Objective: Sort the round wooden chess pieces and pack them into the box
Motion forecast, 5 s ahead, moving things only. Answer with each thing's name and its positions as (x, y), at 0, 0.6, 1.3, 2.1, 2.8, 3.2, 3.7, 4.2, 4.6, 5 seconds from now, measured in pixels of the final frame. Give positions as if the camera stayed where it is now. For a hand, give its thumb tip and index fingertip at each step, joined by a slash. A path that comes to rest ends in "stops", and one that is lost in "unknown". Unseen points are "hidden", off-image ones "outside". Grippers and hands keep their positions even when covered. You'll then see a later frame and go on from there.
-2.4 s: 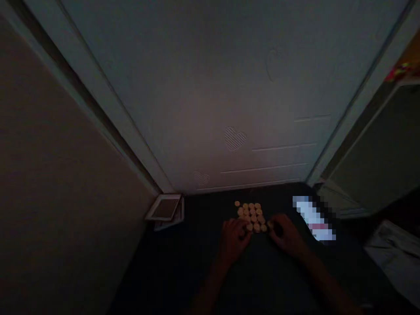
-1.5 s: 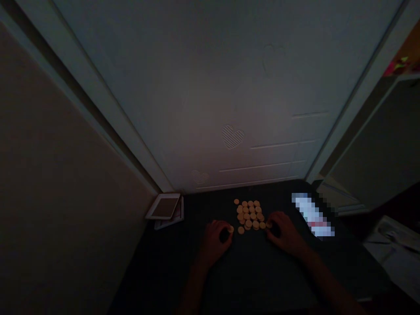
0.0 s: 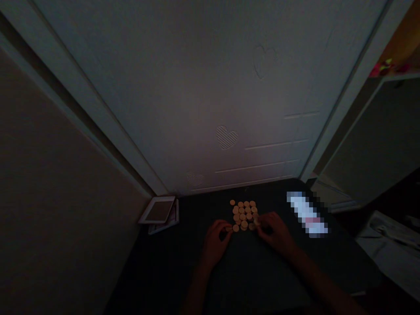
left hand: (231, 231)/(232, 227) (240, 232)/(241, 223) (245, 229)/(246, 223) (228, 221)/(228, 220) (237, 219)/(235, 213) (236, 220)/(234, 214) (238, 225)/(235, 218) (241, 231)/(238, 218) (248, 235)/(248, 219) (247, 234)/(248, 218)
right hand: (261, 228)/(258, 221) (268, 218)/(266, 215) (263, 224)/(259, 217) (257, 221)/(254, 217) (264, 212)/(263, 212) (252, 221)/(250, 219) (255, 217)/(254, 214) (264, 218)/(260, 210) (266, 224)/(262, 213) (266, 235)/(269, 217)

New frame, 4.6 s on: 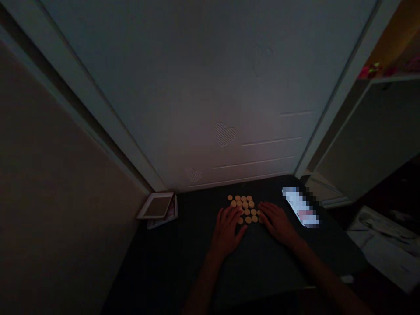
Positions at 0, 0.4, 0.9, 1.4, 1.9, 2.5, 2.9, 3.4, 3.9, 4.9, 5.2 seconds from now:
left hand: (245, 227)/(245, 212) (244, 226)/(245, 212) (244, 226)/(247, 214) (229, 215)/(230, 206) (221, 233)/(223, 223) (232, 208)/(232, 203) (234, 204)/(232, 203) (227, 208)/(227, 207) (232, 197)/(234, 195) (240, 206)/(241, 199) (242, 205)/(242, 199)
right hand: (262, 217)/(258, 207) (262, 228)/(265, 211) (248, 230)/(253, 212) (252, 209)/(251, 201) (251, 209)/(249, 205) (262, 206)/(260, 203) (260, 206)/(258, 205) (250, 205)/(248, 200) (246, 207)/(246, 206) (252, 200)/(250, 198) (251, 200)/(249, 198)

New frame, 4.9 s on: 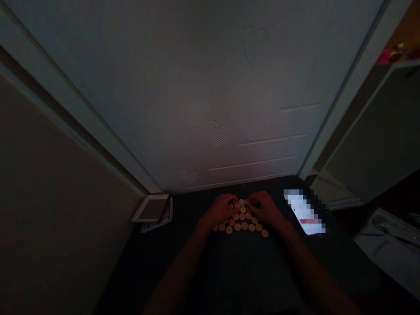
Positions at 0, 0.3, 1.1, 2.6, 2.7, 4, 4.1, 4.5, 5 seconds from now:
round wooden chess piece: hidden hidden hidden (233, 196) (234, 195) (237, 193) (237, 193) (236, 194) (217, 197)
left hand: (238, 211)/(239, 203) (239, 210)/(240, 203) (240, 211)/(240, 204) (233, 199)/(234, 197) (235, 198)/(234, 197) (217, 210)/(220, 207) (218, 210)/(221, 205) (235, 195)/(236, 191) (219, 198)/(220, 195)
right hand: (250, 204)/(249, 201) (249, 205)/(247, 202) (256, 201)/(254, 197) (268, 210)/(266, 207) (268, 210)/(266, 206) (261, 208)/(259, 200) (261, 209)/(259, 200) (263, 210)/(258, 202) (258, 211)/(257, 200)

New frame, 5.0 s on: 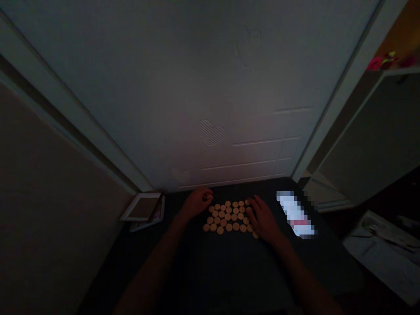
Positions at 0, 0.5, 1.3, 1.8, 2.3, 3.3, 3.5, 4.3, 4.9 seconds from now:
cluster of round wooden chess pieces: (228, 217) (229, 219) (232, 218) (233, 218) (230, 219) (227, 219) (227, 220) (221, 216) (218, 216)
left hand: (212, 198)/(213, 195) (210, 214)/(209, 207) (233, 237)/(232, 204) (237, 236)/(238, 205) (230, 236)/(230, 204) (228, 233)/(227, 208) (229, 234)/(227, 205) (223, 228)/(222, 203) (207, 232)/(202, 203)
right hand: (250, 211)/(249, 201) (247, 237)/(254, 208) (243, 238)/(241, 204) (239, 235)/(236, 205) (237, 237)/(233, 204) (235, 233)/(229, 211) (235, 234)/(229, 207) (229, 228)/(223, 208) (239, 232)/(235, 203)

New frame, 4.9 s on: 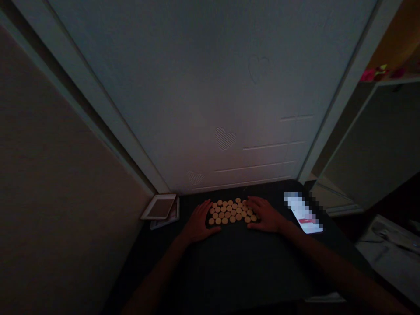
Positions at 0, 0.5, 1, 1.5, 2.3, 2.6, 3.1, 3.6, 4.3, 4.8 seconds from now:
left hand: (220, 229)/(214, 203) (232, 227)/(229, 201) (233, 225)/(230, 200) (235, 225)/(233, 199) (234, 219)/(232, 197) (227, 222)/(221, 198) (229, 218)/(223, 197) (228, 213)/(223, 198) (207, 217)/(207, 211) (211, 220)/(210, 216)
right hand: (250, 229)/(245, 203) (244, 231)/(236, 201) (240, 226)/(234, 201) (239, 223)/(233, 200) (237, 220)/(233, 196) (242, 218)/(241, 193) (240, 218)/(238, 194) (239, 217)/(238, 195) (244, 205)/(243, 193) (248, 200)/(246, 192)

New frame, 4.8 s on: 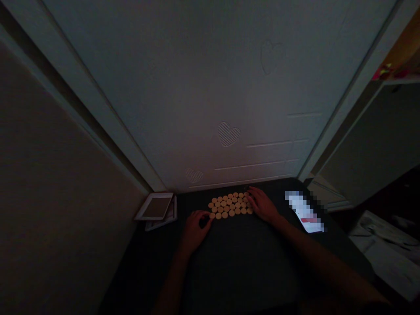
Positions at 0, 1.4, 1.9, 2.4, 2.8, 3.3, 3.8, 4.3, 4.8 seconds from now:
left hand: (211, 219)/(211, 215) (228, 215)/(223, 198) (225, 214)/(219, 198) (216, 221)/(217, 218) (215, 220)/(218, 217) (217, 223)/(220, 219) (216, 220)/(218, 215) (218, 220)/(211, 204) (218, 220)/(210, 203)
right hand: (250, 199)/(247, 190) (241, 214)/(240, 196) (253, 212)/(252, 198) (258, 219)/(253, 212) (258, 218)/(253, 210) (255, 225)/(249, 214) (255, 224)/(251, 211) (255, 215)/(255, 201) (253, 210)/(253, 195)

